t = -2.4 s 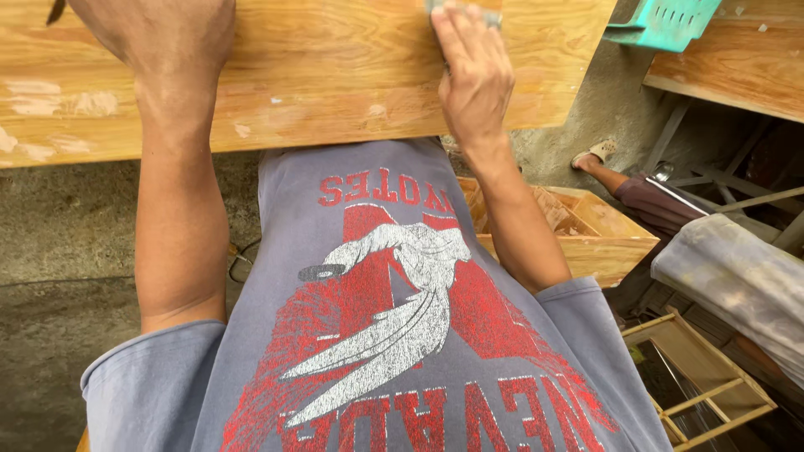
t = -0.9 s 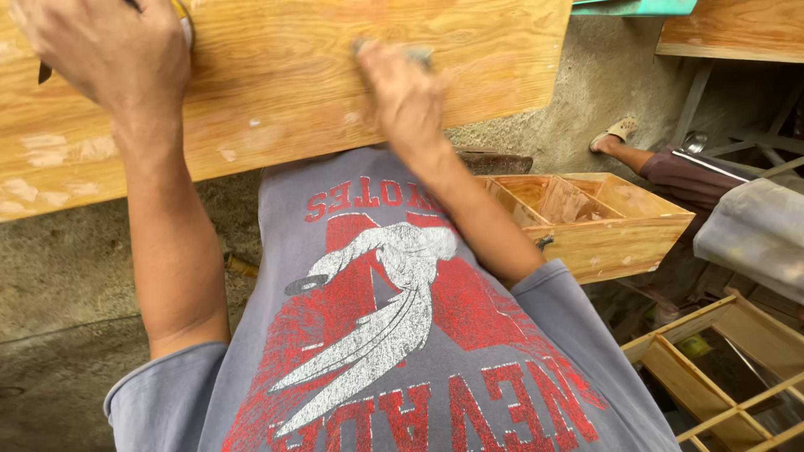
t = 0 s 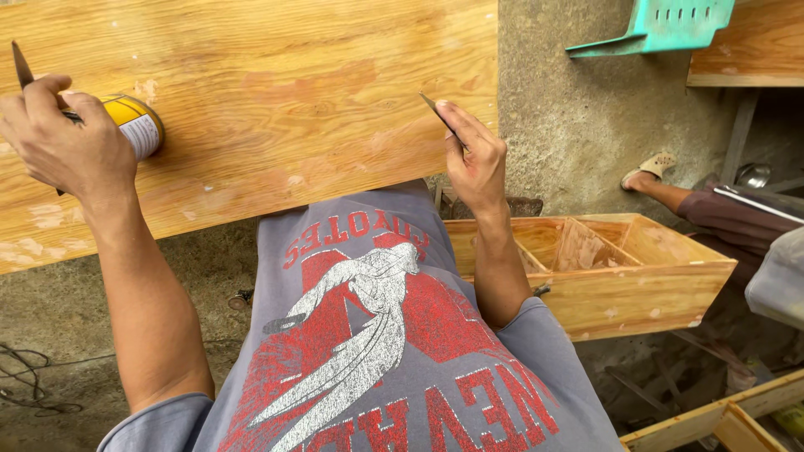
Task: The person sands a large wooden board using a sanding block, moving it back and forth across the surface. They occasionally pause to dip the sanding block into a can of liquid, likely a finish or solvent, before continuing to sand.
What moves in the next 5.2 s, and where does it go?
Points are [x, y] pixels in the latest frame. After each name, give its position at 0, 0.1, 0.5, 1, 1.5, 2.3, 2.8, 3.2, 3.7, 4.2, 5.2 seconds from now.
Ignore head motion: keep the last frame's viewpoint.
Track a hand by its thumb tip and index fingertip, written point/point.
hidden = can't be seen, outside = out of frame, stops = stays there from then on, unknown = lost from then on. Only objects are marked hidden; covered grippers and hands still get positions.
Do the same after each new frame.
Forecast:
yellow can of wood filler: [126, 128] [126, 128] [126, 128] [124, 135] [204, 115] [201, 112] [198, 114] [195, 120] [197, 126] [212, 154] [212, 154]
flat wide metal scraper: [442, 118] [441, 114] [407, 108] [523, 75] [519, 21] [527, 9] [504, 22] [528, 4] [520, 68] [483, 87] [403, 148]
narrow pointed knife: [31, 90] [59, 120] [37, 194] [169, 218] [116, 128] [130, 131] [124, 128] [119, 134] [129, 139] [116, 156] [137, 150]
left hand: [70, 120]/[63, 97] [54, 109]/[44, 91] [98, 166]/[52, 193] [149, 160]/[66, 155] [230, 143]/[155, 129] [236, 144]/[154, 120] [238, 143]/[149, 116] [236, 142]/[145, 120] [235, 140]/[144, 123] [232, 183]/[131, 148] [216, 191]/[141, 151]
right hand: [451, 130]/[442, 105] [449, 123]/[441, 98] [420, 120]/[402, 91] [520, 82]/[522, 55] [511, 51]/[496, 29] [510, 21]/[495, 5] [502, 27]/[480, 16] [536, 24]/outside [525, 77]/[523, 52] [490, 93]/[490, 74] [411, 158]/[416, 118]

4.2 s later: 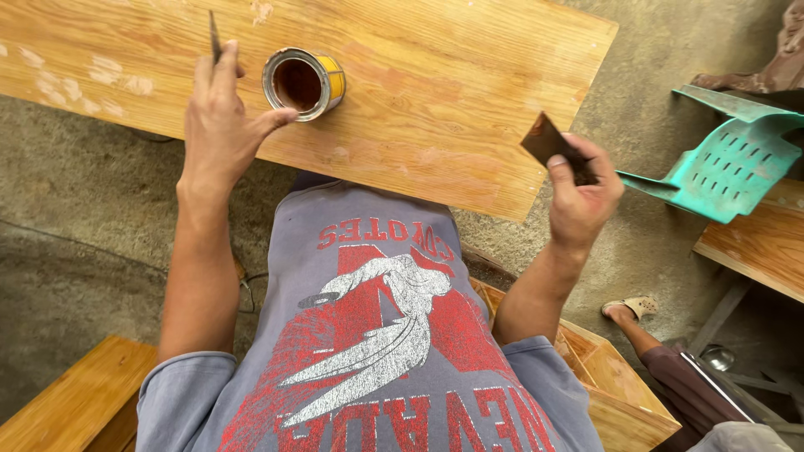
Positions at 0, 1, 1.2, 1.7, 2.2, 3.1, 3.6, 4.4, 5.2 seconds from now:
flat wide metal scraper: [554, 147] [464, 162] [461, 173] [439, 161] [449, 152] [440, 139] [398, 137] [408, 133] [426, 152]
narrow pointed knife: [215, 41] [241, 44] [279, 18] [320, 42] hidden hidden [318, 41] hidden [213, 5]
left hand: [296, 118]/[231, 42] [285, 115]/[246, 46] [317, 87]/[274, 10] [346, 99]/[315, 38] [336, 87]/[318, 55] [337, 90]/[318, 54] [344, 94]/[319, 33] [342, 89]/[318, 35] [276, 65]/outside
right hand: [557, 155]/[566, 138] [468, 173]/[488, 142] [457, 183]/[468, 159] [425, 176]/[425, 145] [459, 172]/[459, 142] [440, 155]/[436, 126] [411, 149]/[401, 127] [416, 161]/[409, 127] [431, 151]/[452, 123]

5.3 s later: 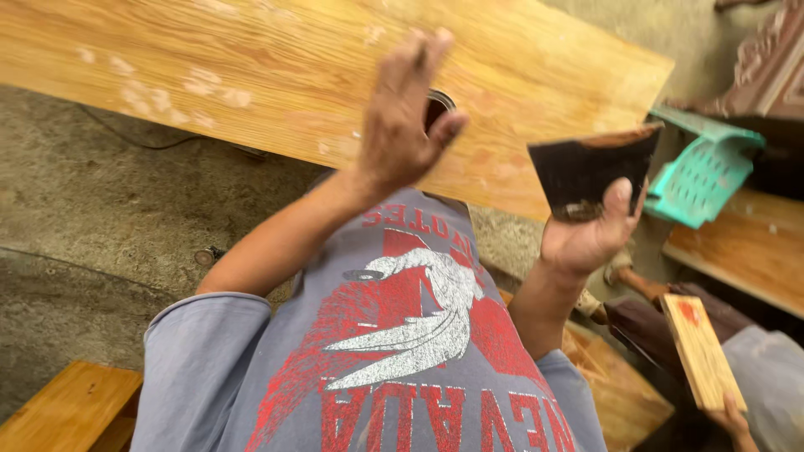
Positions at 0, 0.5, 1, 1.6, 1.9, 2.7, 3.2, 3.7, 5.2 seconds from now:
flat wide metal scraper: [593, 172] [510, 137] [497, 133] [437, 150] [419, 152] [420, 153] [413, 153] [415, 151] [398, 160]
narrow pointed knife: [421, 56] [441, 202] [475, 112] [493, 146] [416, 167] [442, 148] [421, 158] [438, 154] [483, 147]
left hand: [467, 117]/[438, 43] [483, 161]/[485, 170] [477, 150]/[491, 142] [433, 163]/[443, 151] [420, 174]/[432, 168] [424, 170]/[432, 141] [414, 170]/[425, 158] [415, 166]/[425, 148] [397, 165]/[400, 150]
right hand: [620, 187]/[632, 154] [527, 146]/[519, 126] [450, 175]/[446, 167] [504, 176]/[505, 153] [441, 195]/[435, 177] [459, 176]/[457, 160] [446, 183]/[444, 166] [459, 180]/[457, 164] [481, 168]/[493, 152]

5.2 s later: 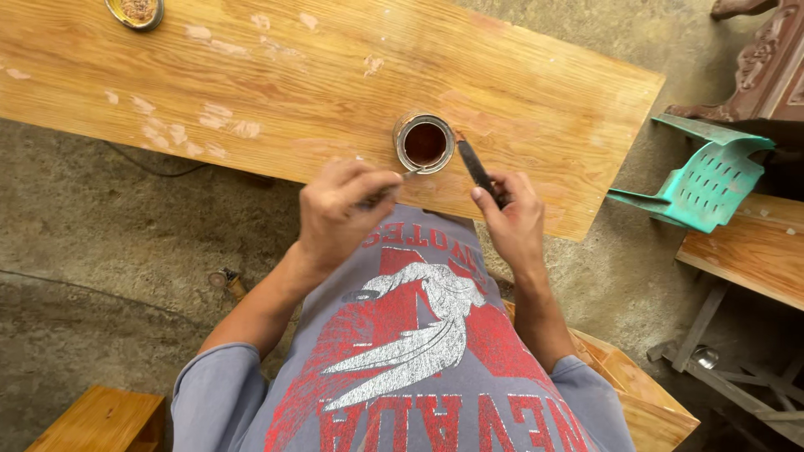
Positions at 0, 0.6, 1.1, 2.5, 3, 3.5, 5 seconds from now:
flat wide metal scraper: [392, 187] [433, 186] [413, 169] [410, 175] [406, 170] [403, 169] [440, 169]
narrow pointed knife: [476, 169] [453, 163] [458, 180] [478, 181] [467, 175] [458, 167] [461, 177]
left hand: [392, 191]/[393, 178] [435, 211]/[443, 182] [426, 193]/[429, 160] [405, 193]/[410, 168] [398, 191]/[404, 164] [393, 192]/[396, 166] [429, 188]/[438, 159]
right hand: [475, 190]/[486, 174] [459, 194]/[459, 180] [463, 204]/[464, 184] [495, 199]/[496, 182] [484, 191]/[484, 174] [478, 195]/[474, 169] [477, 207]/[479, 182]

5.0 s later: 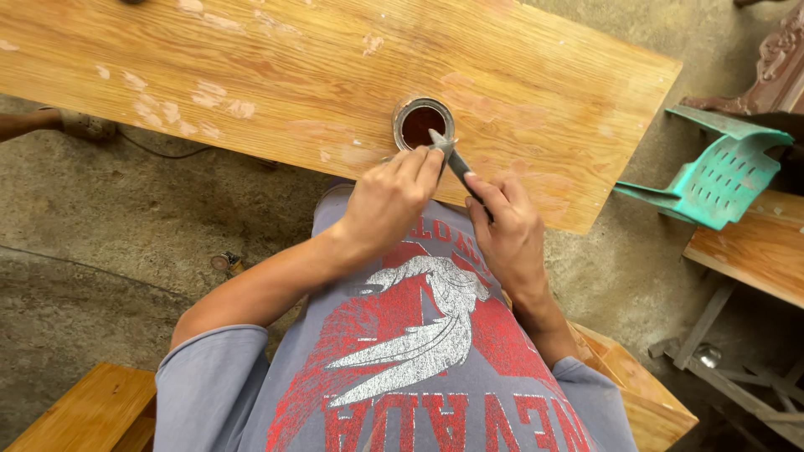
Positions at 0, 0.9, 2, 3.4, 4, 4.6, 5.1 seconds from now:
yellow can of wood filler: [423, 126] [423, 126] [423, 126] [434, 124] [547, 126] [609, 160] [609, 160]
flat wide metal scraper: [436, 157] [440, 166] [500, 169] [428, 140] [535, 143] [628, 228] [785, 96]
narrow pointed knife: [457, 166] [520, 165] [629, 183] outside outside outside outside
left hand: [424, 177]/[434, 146] [437, 148]/[435, 141] [505, 140]/[500, 139] [405, 136]/[400, 122] [520, 142]/[509, 131] [629, 255]/[612, 246] [768, 124]/[770, 103]
right hand: [473, 197]/[476, 171] [525, 185]/[538, 161] [619, 206]/[625, 194] outside outside outside outside

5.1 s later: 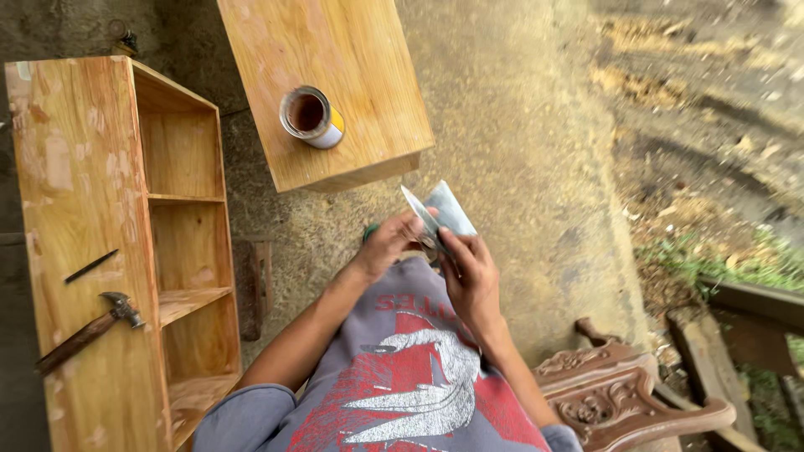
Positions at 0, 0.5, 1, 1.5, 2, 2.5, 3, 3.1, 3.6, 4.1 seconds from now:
yellow can of wood filler: [312, 117] [312, 117] [312, 117] [312, 117] [312, 117] [310, 96] [309, 134] [309, 110] [341, 72] [357, 74]
flat wide metal scraper: [440, 216] [380, 186] [351, 161] [366, 103] [315, 188] [369, 144] [355, 186] [347, 172] [361, 136] [372, 135]
narrow pointed knife: [427, 218] [400, 222] [323, 194] [424, 97] [319, 37] outside [390, 56] [415, 31] [452, 20] [406, 42]
left hand: [414, 220]/[432, 216] [355, 188]/[381, 189] [344, 189]/[364, 167] [376, 136]/[351, 115] [297, 151]/[300, 140] [346, 106]/[289, 114] [342, 141]/[285, 128] [343, 122]/[288, 100] [370, 97]/[313, 56] [383, 102]/[329, 53]
right hand: [444, 256]/[444, 232] [402, 240]/[403, 218] [350, 209]/[331, 181] [446, 112]/[443, 92] [343, 53]/[337, 36] [355, 7]/[354, 13] [420, 51]/[409, 34] [446, 36]/[440, 13] outside [425, 28]/[423, 21]

